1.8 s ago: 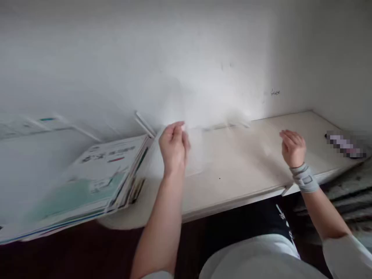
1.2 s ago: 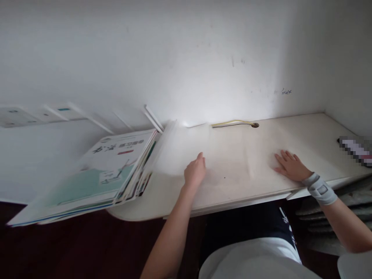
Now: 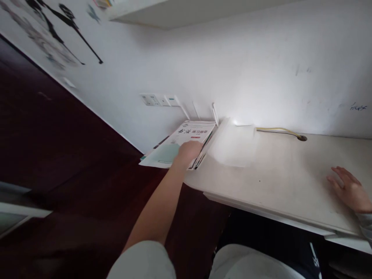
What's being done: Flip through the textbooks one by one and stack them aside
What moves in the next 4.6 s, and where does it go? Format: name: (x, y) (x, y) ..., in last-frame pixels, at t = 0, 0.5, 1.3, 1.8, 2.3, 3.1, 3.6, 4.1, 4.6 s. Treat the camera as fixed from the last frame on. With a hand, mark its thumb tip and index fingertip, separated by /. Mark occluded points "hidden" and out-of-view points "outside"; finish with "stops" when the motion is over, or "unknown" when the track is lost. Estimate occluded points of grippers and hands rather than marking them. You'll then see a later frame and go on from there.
white and green calligraphy textbook: (179, 143) (209, 92) (271, 159) (271, 159) (277, 157) (283, 160) stops
left hand: (205, 143)/(200, 146) (183, 74)/(182, 88) (249, 149)/(249, 153) (252, 169)/(243, 160) (255, 166)/(255, 156) (309, 189)/(313, 188) (316, 192)/(320, 190) (313, 192)/(321, 191) (313, 191)/(321, 191)
right hand: (330, 178)/(329, 165) (331, 177)/(329, 169) (322, 181)/(319, 173) (321, 183)/(320, 174) (321, 183)/(320, 174) (325, 189)/(332, 180) (335, 188)/(331, 180) (333, 189)/(333, 185) (340, 190)/(333, 184)

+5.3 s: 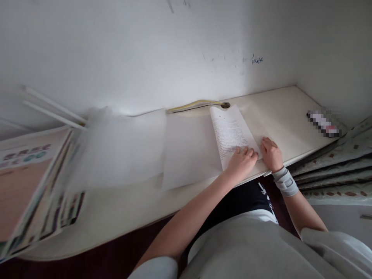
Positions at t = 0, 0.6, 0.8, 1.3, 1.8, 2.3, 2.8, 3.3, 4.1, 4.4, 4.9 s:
white and green calligraphy textbook: (214, 145) (215, 146) (215, 146) (214, 147) (212, 148) (215, 144) (216, 146) (218, 145) (219, 144) (220, 143) (226, 140)
left hand: (252, 158)/(255, 156) (256, 160)/(258, 159) (256, 162)/(259, 160) (238, 118)/(237, 113) (240, 124)/(239, 115) (242, 128)/(240, 122) (230, 166)/(240, 158) (237, 165)/(245, 158) (232, 161)/(243, 150) (240, 159)/(246, 153) (245, 157)/(252, 150)
right hand: (263, 145)/(258, 141) (260, 146)/(257, 143) (260, 146)/(257, 142) (258, 148)/(255, 144) (256, 148)/(254, 144) (257, 148)/(255, 144) (257, 149)/(256, 143) (259, 150)/(262, 140) (266, 147)/(266, 138) stops

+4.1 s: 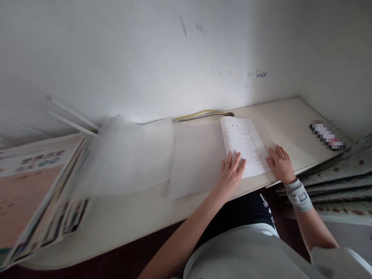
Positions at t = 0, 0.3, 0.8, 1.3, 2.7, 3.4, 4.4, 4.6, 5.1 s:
white and green calligraphy textbook: (222, 153) (224, 153) (229, 151) (229, 149) (236, 150) (235, 151) (236, 157) (242, 154) (260, 134)
clear plastic book cover: (226, 152) (227, 151) (228, 150) (228, 149) (230, 150) (229, 151) (210, 152) (209, 150) (167, 160)
left hand: (235, 172)/(246, 161) (242, 170)/(249, 164) (248, 168)/(254, 161) (249, 169)/(255, 162) (260, 169)/(265, 162) (185, 157)/(184, 161) (199, 134)/(203, 138) (200, 136)/(211, 135) (149, 158)/(145, 163)
right hand: (269, 158)/(270, 149) (268, 158)/(270, 150) (267, 159)/(270, 150) (267, 159)/(269, 149) (267, 159)/(269, 150) (230, 175)/(225, 167) (224, 145)/(226, 128) (221, 150)/(221, 128) (273, 132)/(269, 127)

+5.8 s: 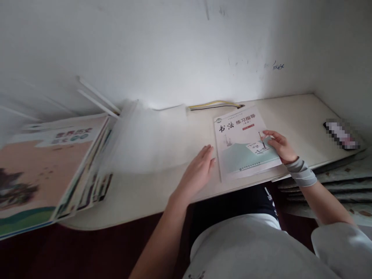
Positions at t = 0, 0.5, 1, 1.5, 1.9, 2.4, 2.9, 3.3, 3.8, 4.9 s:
white and green calligraphy textbook: (244, 143) (253, 146) (255, 146) (257, 146) (258, 142) (259, 139) (260, 140) (259, 143) (254, 142) (246, 144)
clear plastic book cover: (215, 149) (220, 151) (221, 149) (221, 149) (221, 149) (221, 149) (221, 149) (221, 149) (221, 149) (208, 150)
left hand: (212, 159)/(214, 148) (238, 173)/(231, 159) (242, 174)/(234, 158) (245, 175)/(236, 157) (248, 172)/(238, 154) (262, 173)/(261, 166) (261, 172)/(259, 168) (254, 168)/(255, 172) (221, 171)/(218, 160) (209, 166)/(209, 159)
right hand: (267, 141)/(262, 133) (277, 148)/(275, 141) (276, 152)/(275, 143) (282, 146)/(280, 138) (283, 143)/(283, 134) (289, 136)/(286, 128) (297, 130)/(289, 125) (308, 144)/(312, 131) (243, 167)/(233, 155) (237, 171)/(228, 168)

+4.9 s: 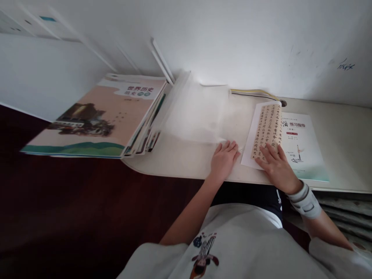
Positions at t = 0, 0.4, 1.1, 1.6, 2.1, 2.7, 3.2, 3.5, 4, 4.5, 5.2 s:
white and green calligraphy textbook: (281, 143) (280, 144) (277, 144) (278, 145) (278, 145) (279, 146) (281, 146) (281, 146) (278, 146) (279, 146) (283, 151)
left hand: (238, 152)/(239, 146) (237, 150)/(238, 148) (240, 154)/(242, 147) (250, 165)/(248, 149) (243, 156)/(243, 145) (235, 152)/(238, 151) (240, 151)/(240, 148) (238, 150)/(240, 146) (240, 152)/(241, 148) (239, 153)/(240, 149) (242, 154)/(239, 146)
right hand: (264, 166)/(256, 160) (260, 166)/(252, 161) (258, 171)/(247, 164) (262, 175)/(252, 168) (262, 175)/(253, 168) (264, 175)/(254, 168) (266, 175)/(258, 168) (263, 171)/(256, 165) (257, 167)/(252, 156) (254, 109)/(257, 108) (256, 114)/(257, 113)

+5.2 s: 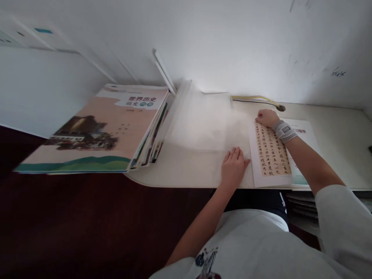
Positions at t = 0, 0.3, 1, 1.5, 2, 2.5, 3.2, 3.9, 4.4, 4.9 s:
white and green calligraphy textbook: (285, 153) (281, 152) (282, 150) (283, 149) (283, 150) (280, 149) (278, 149) (276, 149) stops
left hand: (247, 159)/(243, 151) (248, 159)/(243, 150) (248, 166)/(244, 152) (243, 161)/(243, 151) (260, 172)/(257, 157) (270, 177)/(275, 166) (263, 176)/(267, 165) (268, 179)/(275, 167) (264, 176)/(271, 164) (259, 178)/(264, 166)
right hand: (257, 119)/(258, 118) (254, 117)/(254, 117) (254, 174)/(250, 163) (253, 183)/(250, 182) (279, 133)/(277, 121) (265, 136)/(270, 121) (264, 140)/(266, 124) (262, 145)/(262, 126) (262, 143)/(264, 125) (261, 147)/(261, 127)

